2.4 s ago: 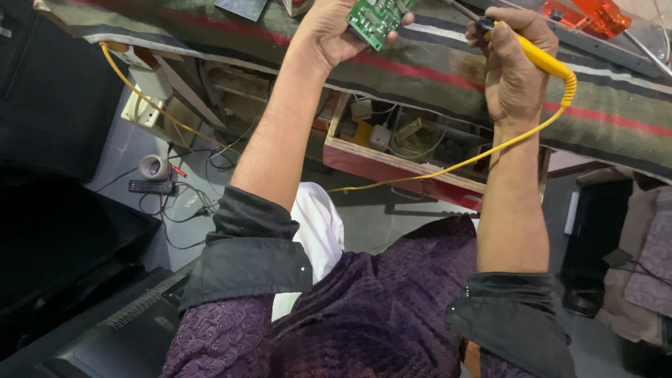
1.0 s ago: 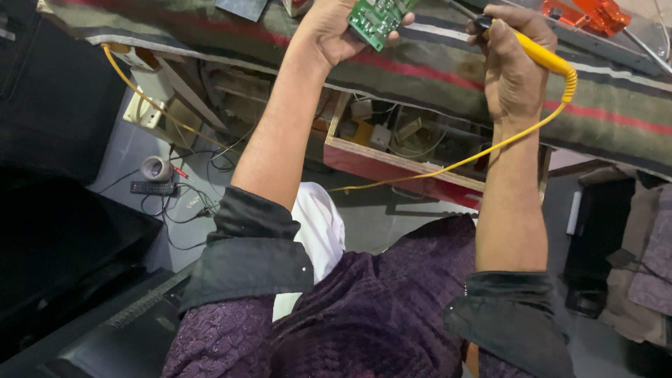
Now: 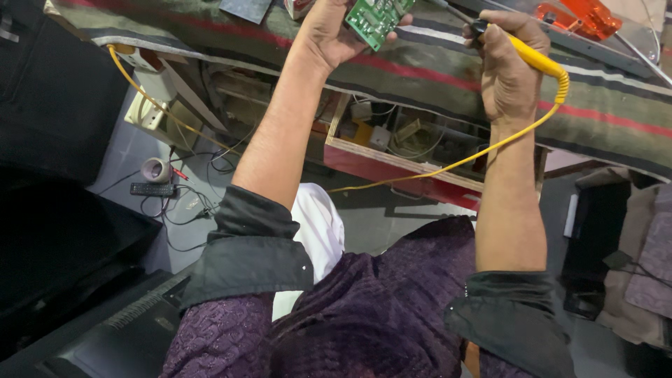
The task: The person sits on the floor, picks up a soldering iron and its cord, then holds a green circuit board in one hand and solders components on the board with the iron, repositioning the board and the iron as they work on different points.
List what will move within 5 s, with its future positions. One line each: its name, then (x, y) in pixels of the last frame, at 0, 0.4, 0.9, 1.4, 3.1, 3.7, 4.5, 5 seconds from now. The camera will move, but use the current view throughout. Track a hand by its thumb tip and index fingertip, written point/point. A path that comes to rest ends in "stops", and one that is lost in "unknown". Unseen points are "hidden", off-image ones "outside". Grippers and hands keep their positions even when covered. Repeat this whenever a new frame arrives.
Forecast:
right hand: (492, 30)/(492, 17) (484, 36)/(489, 19) (477, 41)/(485, 22) (480, 39)/(487, 21) (469, 45)/(478, 26) (477, 44)/(486, 25) stops

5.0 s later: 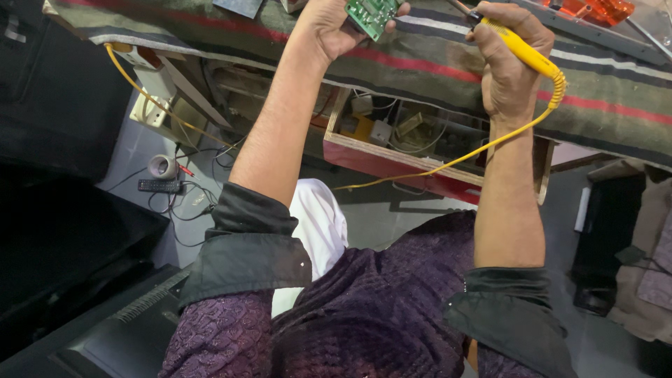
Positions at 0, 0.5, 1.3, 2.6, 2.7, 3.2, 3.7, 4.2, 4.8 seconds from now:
green circuit board: (374, 9) (374, 10) (374, 10) (383, 4) (384, 5) outside (424, 22) (448, 20) (424, 22)
yellow soldering iron with cord: (495, 29) (494, 29) (496, 30) (467, 85) (466, 115) (512, 103) (502, 28) (506, 29) (549, 34)
left hand: outside outside outside outside outside outside outside (461, 2)/(470, 2) (438, 11)/(429, 2)
right hand: (478, 31)/(485, 12) (479, 30)/(486, 11) (480, 30)/(487, 13) (451, 82)/(454, 67) (452, 107)/(456, 94) (488, 96)/(523, 66) (483, 11)/outside (473, 14)/outside (531, 27)/(535, 21)

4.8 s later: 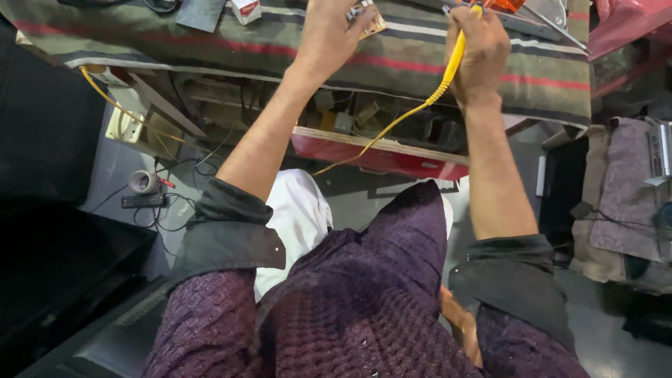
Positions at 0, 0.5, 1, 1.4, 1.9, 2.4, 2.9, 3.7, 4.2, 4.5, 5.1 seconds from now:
green circuit board: (366, 21) (373, 20) (341, 4) (336, 10) (334, 14) (332, 19) stops
yellow soldering iron with cord: (469, 23) (476, 26) (470, 44) (428, 49) (432, 45) (429, 44) (425, 46) (424, 49) stops
left hand: (377, 11)/(368, 4) (381, 29)/(379, 11) outside outside unknown
right hand: (455, 18)/(455, 13) (465, 16)/(470, 4) (478, 40)/(470, 10) (429, 39)/(424, 28) (439, 30)/(426, 29) (433, 30)/(422, 26) (426, 34)/(419, 27) (425, 38)/(421, 31) (423, 38)/(418, 33) (425, 38)/(420, 33) (431, 38)/(426, 33)

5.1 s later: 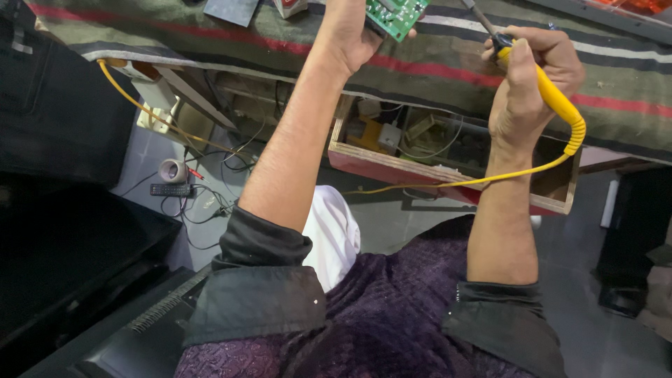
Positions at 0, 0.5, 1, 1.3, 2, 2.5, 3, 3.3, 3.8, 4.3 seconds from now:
right hand: (523, 44)/(515, 37) (522, 43)/(513, 35) (521, 46)/(514, 36) (523, 46)/(515, 36) (520, 44)/(512, 35) (522, 44)/(514, 34) (522, 43)/(514, 35) (522, 44)/(515, 34) (520, 44)/(511, 32) (507, 50)/(507, 34)

